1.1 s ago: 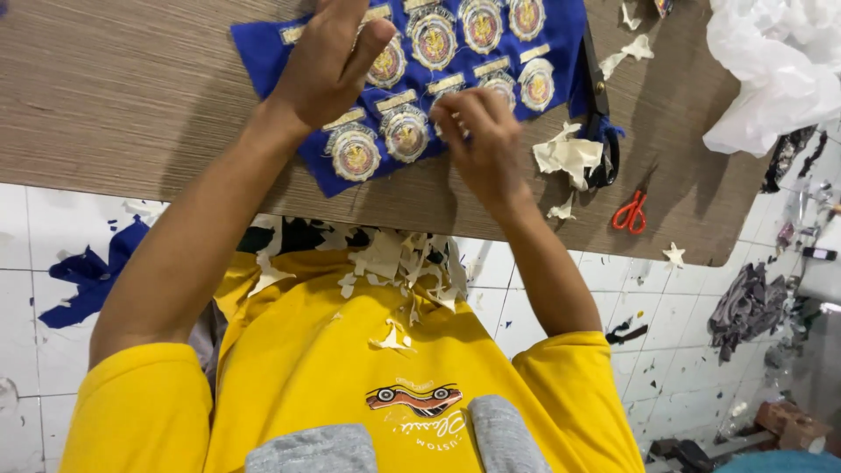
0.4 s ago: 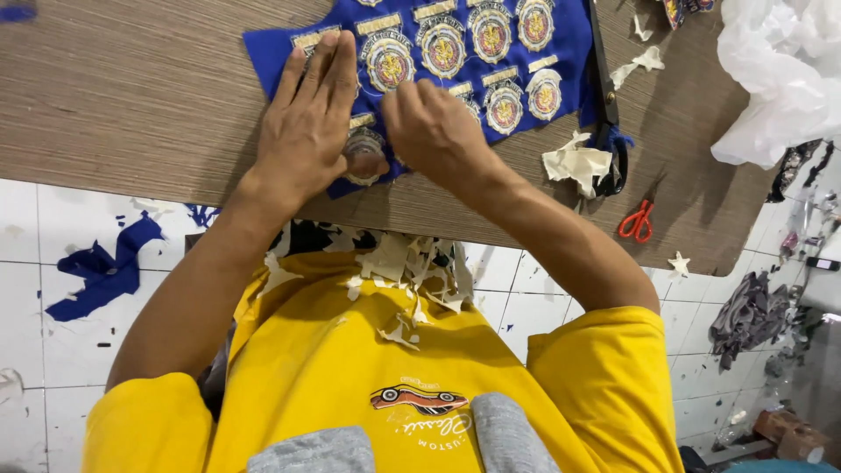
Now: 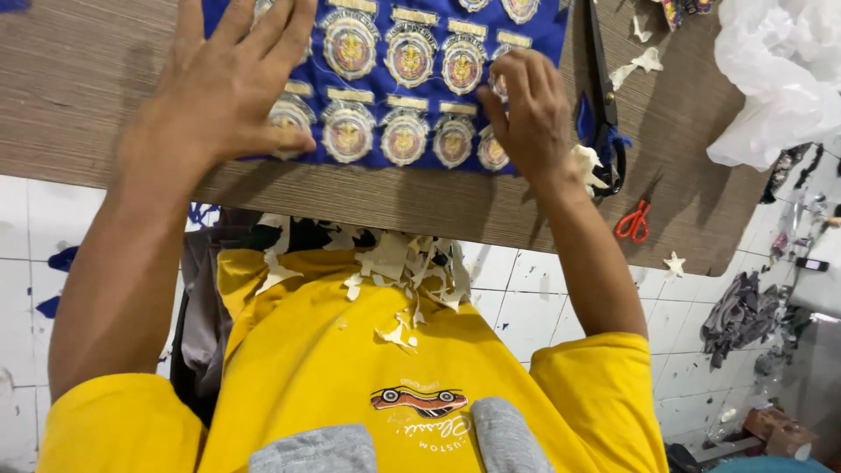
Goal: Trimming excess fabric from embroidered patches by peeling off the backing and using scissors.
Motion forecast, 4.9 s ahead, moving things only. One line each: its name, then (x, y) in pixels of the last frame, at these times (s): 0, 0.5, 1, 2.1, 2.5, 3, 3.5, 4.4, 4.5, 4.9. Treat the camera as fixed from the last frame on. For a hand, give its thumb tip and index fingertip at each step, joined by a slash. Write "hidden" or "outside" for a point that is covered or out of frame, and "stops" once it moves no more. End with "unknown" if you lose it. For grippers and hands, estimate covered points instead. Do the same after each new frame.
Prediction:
blue fabric sheet with embroidered patches: (401, 66) (392, 61) (363, 48) (372, 92) (388, 93) (374, 59) (380, 58) (388, 55) (390, 54) (381, 47)
large black tailor's scissors: (606, 108) (606, 108) (606, 108) (606, 108) (606, 108) (609, 106) (602, 112) (597, 192) (591, 191) (595, 204)
left hand: (323, 145)/outside (346, 166)/(359, 93) (378, 87)/outside (399, 173)/(418, 91) (421, 196)/(412, 113) (455, 173)/(460, 127) (479, 210)/(487, 135) (449, 158)/(460, 89) (451, 157)/(464, 91) (454, 159)/(462, 84)
right hand: (482, 83)/(494, 73) (478, 126)/(493, 70) (417, 168)/(446, 115) (477, 20)/outside (595, 170)/(620, 154) (600, 185)/(620, 157) (578, 196)/(606, 161) (562, 261)/(588, 242) (559, 257)/(584, 245) (570, 256)/(581, 248)

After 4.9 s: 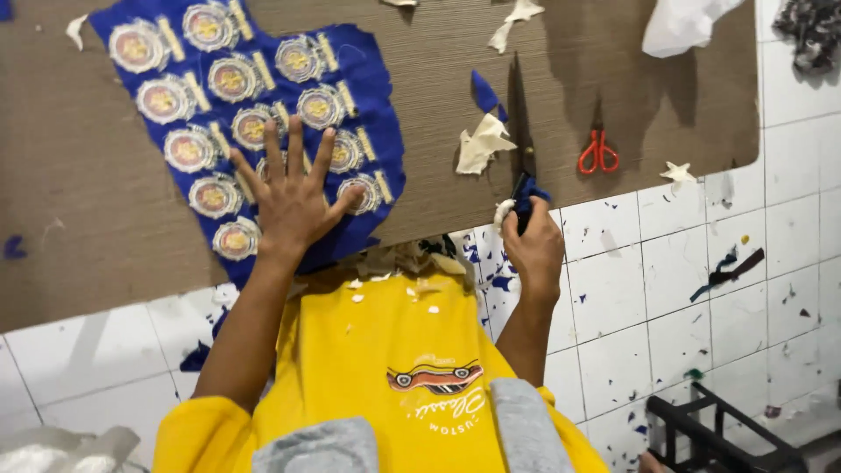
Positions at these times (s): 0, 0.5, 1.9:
blue fabric sheet with embroidered patches: (256, 131) (267, 138) (276, 167)
large black tailor's scissors: (526, 158) (508, 179) (403, 240)
left hand: (359, 180)/(332, 125) (379, 191)/(372, 158) (374, 203)/(371, 202)
right hand: (514, 214)/(528, 203) (515, 242)/(518, 220) (423, 292)/(426, 312)

